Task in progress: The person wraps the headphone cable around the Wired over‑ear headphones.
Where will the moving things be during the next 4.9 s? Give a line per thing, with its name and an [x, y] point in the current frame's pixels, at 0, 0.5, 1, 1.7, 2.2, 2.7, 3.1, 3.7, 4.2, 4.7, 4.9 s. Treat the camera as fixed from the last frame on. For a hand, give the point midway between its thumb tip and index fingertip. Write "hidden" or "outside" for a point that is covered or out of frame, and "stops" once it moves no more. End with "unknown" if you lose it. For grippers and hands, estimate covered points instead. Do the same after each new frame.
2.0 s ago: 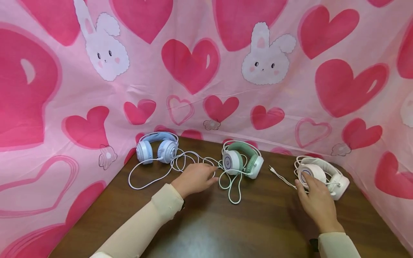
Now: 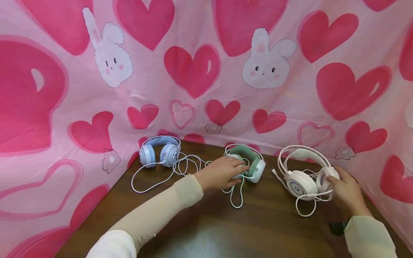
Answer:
white wired over-ear headphones: [308, 175] [294, 171] [280, 172] [269, 179] [267, 178] [266, 175] [261, 166] [250, 151] [241, 154] [247, 174] [251, 182]
left hand: [246, 176] [251, 173] [251, 171] [243, 188] [239, 191] [238, 186] [235, 180] [231, 172] [224, 174] [219, 187] [220, 192]
right hand: [335, 171] [321, 163] [304, 161] [290, 168] [286, 167] [288, 163] [295, 165] [275, 186] [278, 184] [291, 176] [288, 174]

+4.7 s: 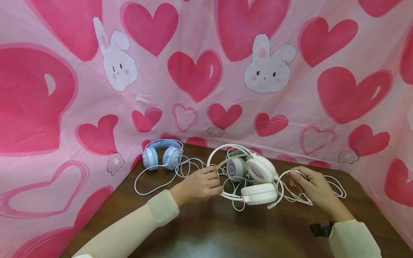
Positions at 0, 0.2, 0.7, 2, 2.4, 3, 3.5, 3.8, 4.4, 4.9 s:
white wired over-ear headphones: [248, 176] [252, 183] [260, 201] [268, 179] [267, 161] [250, 145] [239, 138] [234, 137] [237, 144] [247, 155]
left hand: [221, 189] [222, 194] [223, 206] [231, 196] [241, 183] [232, 166] [223, 158] [220, 157] [222, 161] [225, 167]
right hand: [292, 178] [289, 176] [283, 183] unknown

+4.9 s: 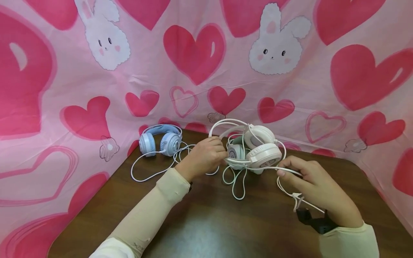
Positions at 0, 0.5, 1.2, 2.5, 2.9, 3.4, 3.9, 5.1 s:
white wired over-ear headphones: [250, 145] [261, 159] [267, 184] [266, 206] [265, 203] [266, 181] [262, 147] [241, 129]
left hand: [226, 157] [232, 170] [233, 189] [224, 212] [223, 211] [226, 200] [236, 176] [226, 152]
right hand: [280, 176] [304, 175] [297, 176] [276, 165] [277, 166] [273, 162] [263, 174] [242, 195]

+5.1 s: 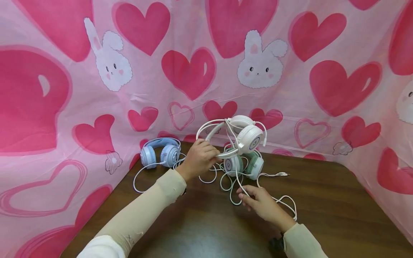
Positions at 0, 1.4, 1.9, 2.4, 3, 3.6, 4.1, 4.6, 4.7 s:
white wired over-ear headphones: [235, 137] [228, 154] [235, 169] [245, 186] [254, 198] [257, 201] [256, 180] [255, 157] [255, 155]
left hand: [222, 158] [214, 173] [218, 189] [220, 199] [221, 211] [220, 214] [220, 199] [231, 179] [233, 176]
right hand: [238, 198] [271, 188] [273, 168] [282, 157] [277, 155] [269, 160] [261, 164] unknown

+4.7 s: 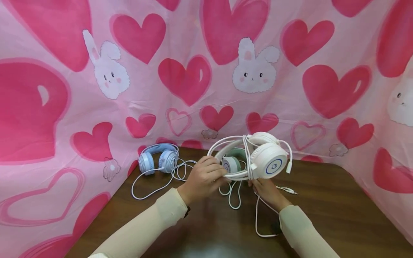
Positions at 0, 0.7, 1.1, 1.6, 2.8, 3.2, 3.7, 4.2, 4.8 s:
white wired over-ear headphones: [252, 157] [242, 148] [237, 145] [235, 146] [231, 157] [231, 164] [231, 170] [240, 188] [248, 200]
left hand: [230, 178] [228, 167] [224, 164] [220, 164] [216, 173] [217, 182] [213, 189] [217, 204] [218, 215]
right hand: [252, 183] [237, 188] [235, 193] [236, 194] [249, 186] [253, 178] [275, 160] [270, 154] [273, 158]

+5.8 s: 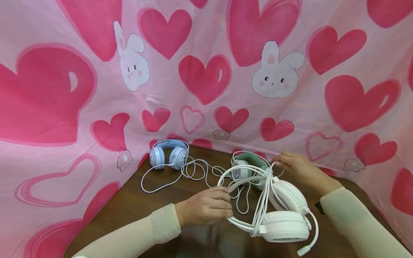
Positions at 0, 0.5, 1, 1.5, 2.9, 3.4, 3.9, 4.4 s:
white wired over-ear headphones: [269, 205] [268, 193] [272, 166] [265, 158] [254, 152] [251, 151] [250, 156] [253, 171]
left hand: [231, 218] [232, 205] [244, 184] [245, 174] [239, 167] [235, 166] [232, 173] [234, 189]

